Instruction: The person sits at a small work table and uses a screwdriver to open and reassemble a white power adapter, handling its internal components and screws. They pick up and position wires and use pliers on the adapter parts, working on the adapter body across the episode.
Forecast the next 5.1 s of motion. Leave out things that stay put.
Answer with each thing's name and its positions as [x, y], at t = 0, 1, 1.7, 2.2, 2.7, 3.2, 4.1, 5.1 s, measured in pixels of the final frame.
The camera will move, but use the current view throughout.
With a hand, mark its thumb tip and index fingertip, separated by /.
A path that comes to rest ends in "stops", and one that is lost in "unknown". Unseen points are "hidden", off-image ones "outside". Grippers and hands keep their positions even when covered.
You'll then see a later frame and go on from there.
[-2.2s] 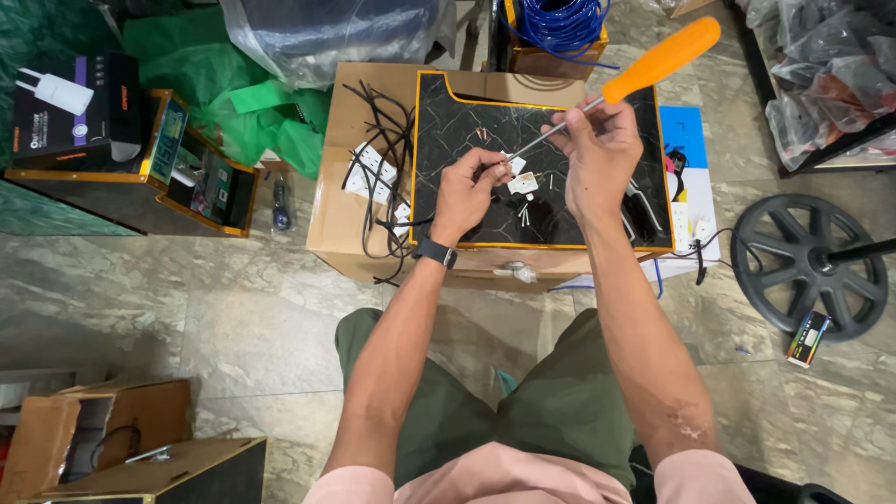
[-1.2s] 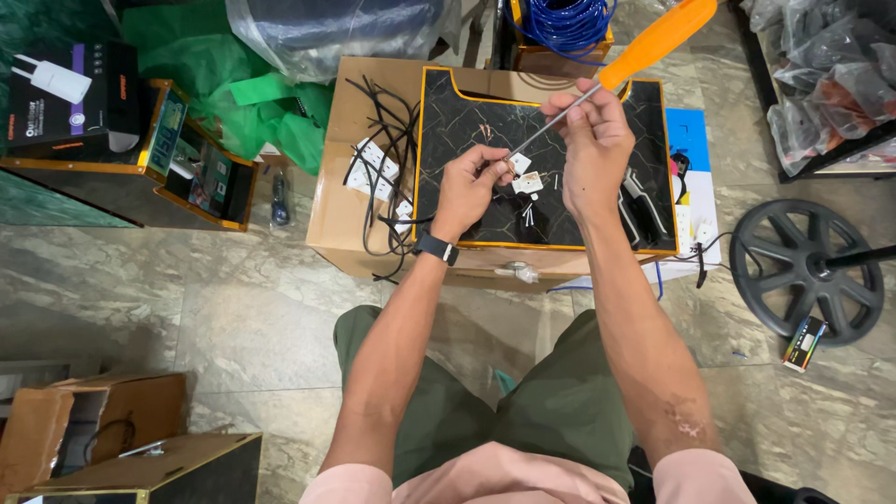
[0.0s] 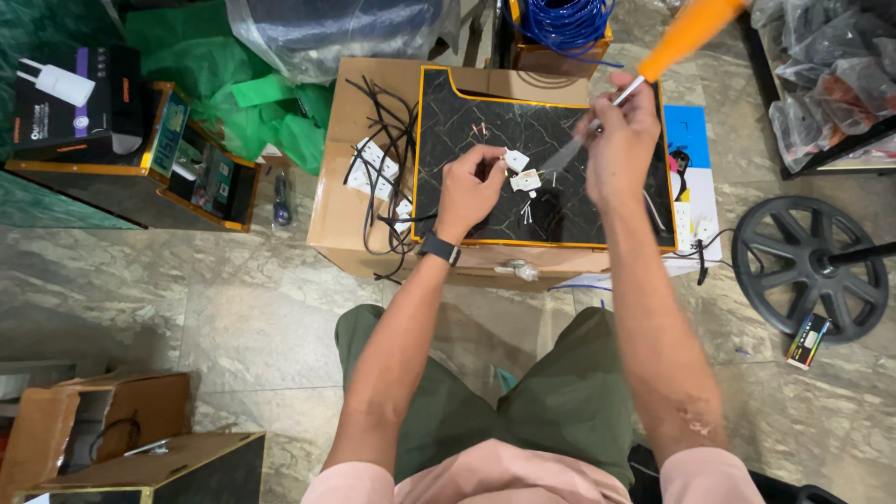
orange-handled screwdriver: [650, 70] [538, 126] [580, 104] [570, 105] [562, 101] [584, 92] [591, 83] [551, 136]
small brass plug pin with screw: hidden hidden [519, 166] [518, 166] [517, 165] [516, 165] [517, 166] [504, 154]
left hand: [502, 164]/[502, 156] [525, 177]/[521, 161] [518, 173]/[514, 164] [519, 172]/[516, 163] [517, 175]/[515, 165] [515, 174]/[513, 164] [517, 173]/[515, 167] [503, 160]/[501, 151]
right hand: [602, 102]/[613, 80] [542, 162]/[542, 165] [549, 122]/[557, 114] [540, 126]/[548, 120] [541, 128]/[536, 112] [548, 120]/[554, 103] [545, 122]/[557, 99] [563, 164]/[564, 148]

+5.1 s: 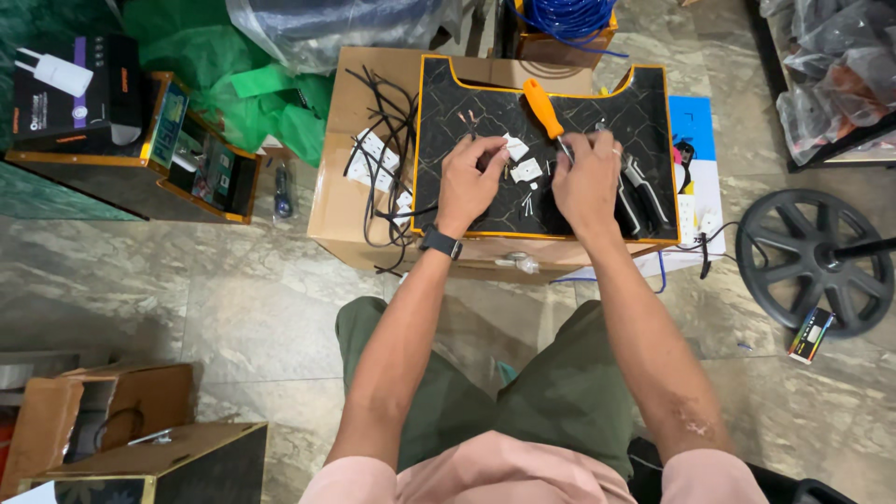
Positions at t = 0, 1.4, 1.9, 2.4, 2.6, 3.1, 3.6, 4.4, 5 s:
small brass plug pin with screw: [505, 146] [520, 162] [521, 165] [528, 161] [530, 160] [525, 163] [527, 172] [537, 179] [531, 168]
left hand: [504, 152]/[502, 142] [515, 167]/[510, 166] [515, 168]/[508, 167] [526, 165]/[522, 160] [527, 164]/[525, 162] [520, 163]/[518, 162] [519, 174]/[522, 183] [529, 177]/[526, 178] [522, 167]/[524, 170]
right hand: [565, 156]/[567, 139] [533, 157]/[531, 158] [539, 156]/[534, 156] [536, 158]/[531, 166] [538, 158]/[532, 165] [529, 168]/[528, 172] [534, 185]/[536, 166] [547, 191]/[550, 174] [543, 178]/[546, 164]

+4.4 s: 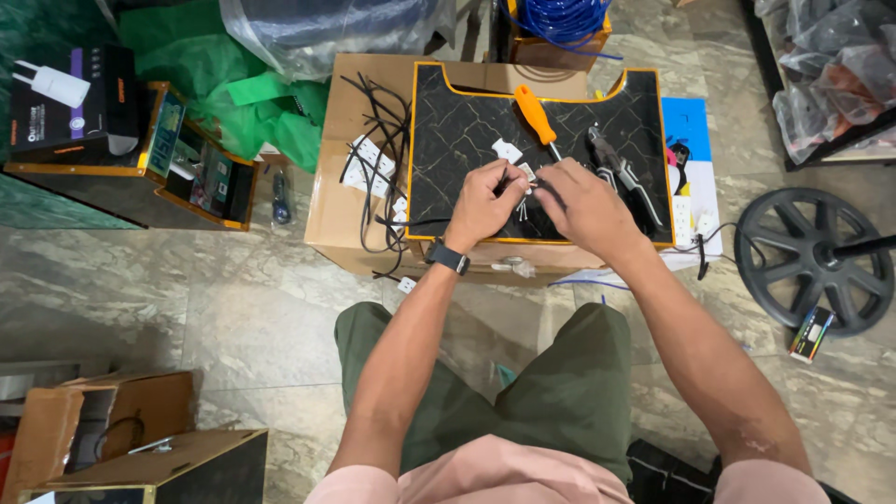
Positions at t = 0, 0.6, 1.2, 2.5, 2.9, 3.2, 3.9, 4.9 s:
right hand: [543, 196]/[545, 179] [538, 183]/[541, 169] [535, 173]/[538, 165] [541, 184]/[541, 175] [546, 175]/[546, 178] [537, 173]/[536, 168] [533, 173]/[532, 173] [528, 183]/[529, 175]

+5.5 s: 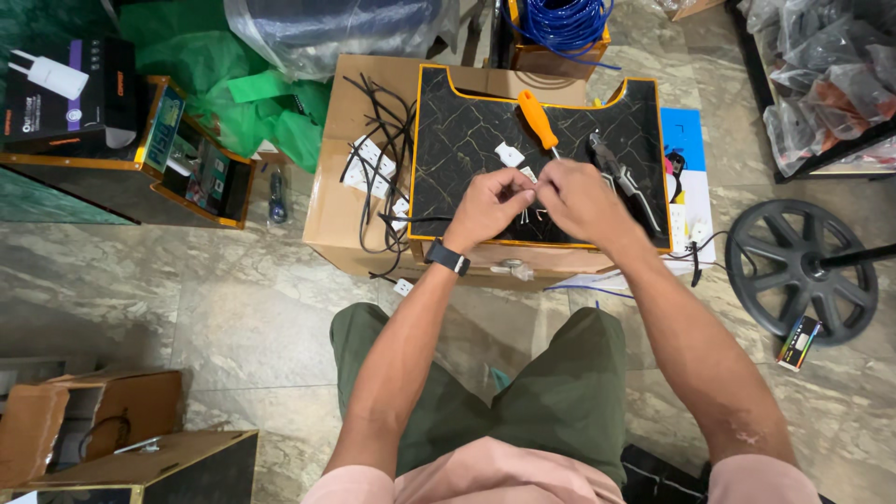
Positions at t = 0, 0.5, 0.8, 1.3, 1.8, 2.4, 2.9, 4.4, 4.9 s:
black power cord with stripped ends: [413, 218] [412, 218] [413, 219] [414, 219] [414, 218] [413, 219] [388, 215] stops
small brass plug pin with screw: [535, 188] [536, 185] [532, 190] [533, 190] [533, 189] [532, 183] [502, 181] stops
left hand: [532, 195]/[530, 193] [527, 192]/[530, 189] [526, 195]/[527, 193] [526, 192]/[528, 187] [526, 190]/[528, 182] [530, 191]/[529, 184] [481, 180]/[481, 169] [496, 193]/[495, 186] [497, 193]/[497, 185]
right hand: [547, 186]/[549, 186] [546, 188]/[542, 177] [543, 190]/[543, 199] [538, 191]/[534, 195] [540, 193]/[541, 191] [537, 182]/[538, 184] [552, 175]/[551, 171] [517, 189]/[517, 181] [512, 200]/[513, 178]

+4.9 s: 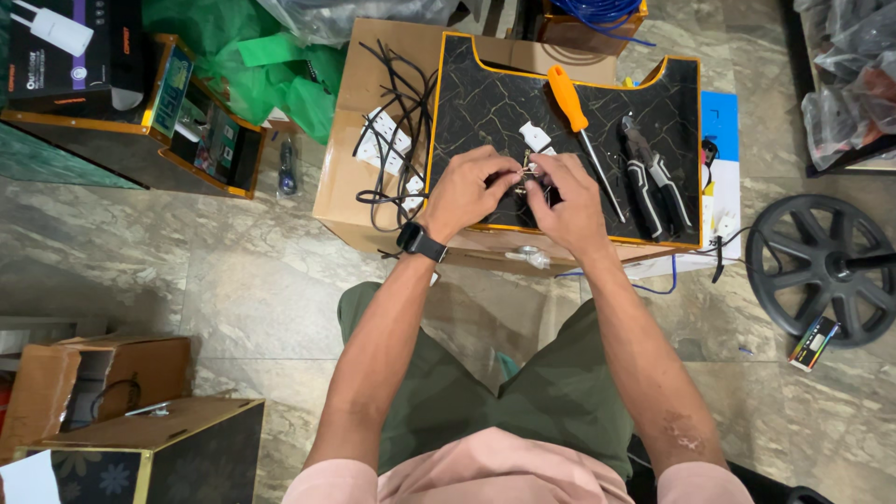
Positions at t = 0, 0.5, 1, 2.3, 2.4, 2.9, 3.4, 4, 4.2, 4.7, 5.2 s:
orange-handled screwdriver: [577, 122] [577, 122] [577, 122] [589, 92] [585, 93] [565, 100] [576, 108] [569, 100] [556, 107] [558, 97] [606, 98]
right hand: [531, 184]/[534, 162] [528, 181]/[528, 173] [531, 179]/[531, 172] [568, 111]/[564, 105] [566, 114]/[560, 107] [551, 118]/[544, 112] [536, 132]/[541, 112] [531, 142]/[522, 140] [521, 144]/[528, 143] [531, 131]/[535, 130] [555, 113]/[567, 114]

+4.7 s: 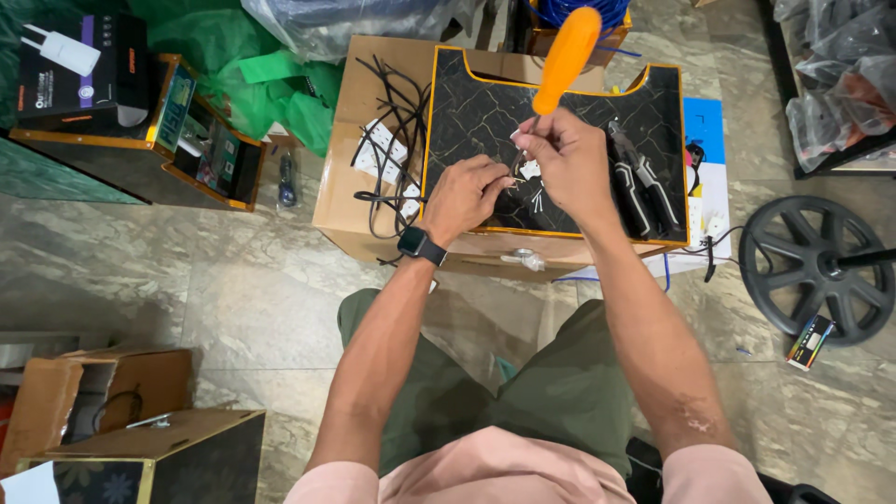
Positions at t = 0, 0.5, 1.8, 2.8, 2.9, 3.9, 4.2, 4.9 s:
orange-handled screwdriver: [546, 102] [591, 102] [543, 141] stops
small brass plug pin with screw: [515, 175] [519, 166] [495, 143] [485, 132] [488, 136] hidden hidden hidden
left hand: [510, 181]/[508, 175] [506, 174]/[507, 167] [496, 171]/[494, 165] [491, 157]/[490, 143] [493, 156]/[493, 145] [502, 175]/[506, 162] [503, 175]/[504, 161] [506, 178]/[507, 168]
right hand: [522, 136]/[526, 135] [545, 118]/[556, 119] [515, 174]/[523, 166] [516, 170]/[517, 166] [524, 163]/[525, 157] [525, 172]/[526, 171] [523, 174]/[523, 172] [520, 176]/[520, 175]

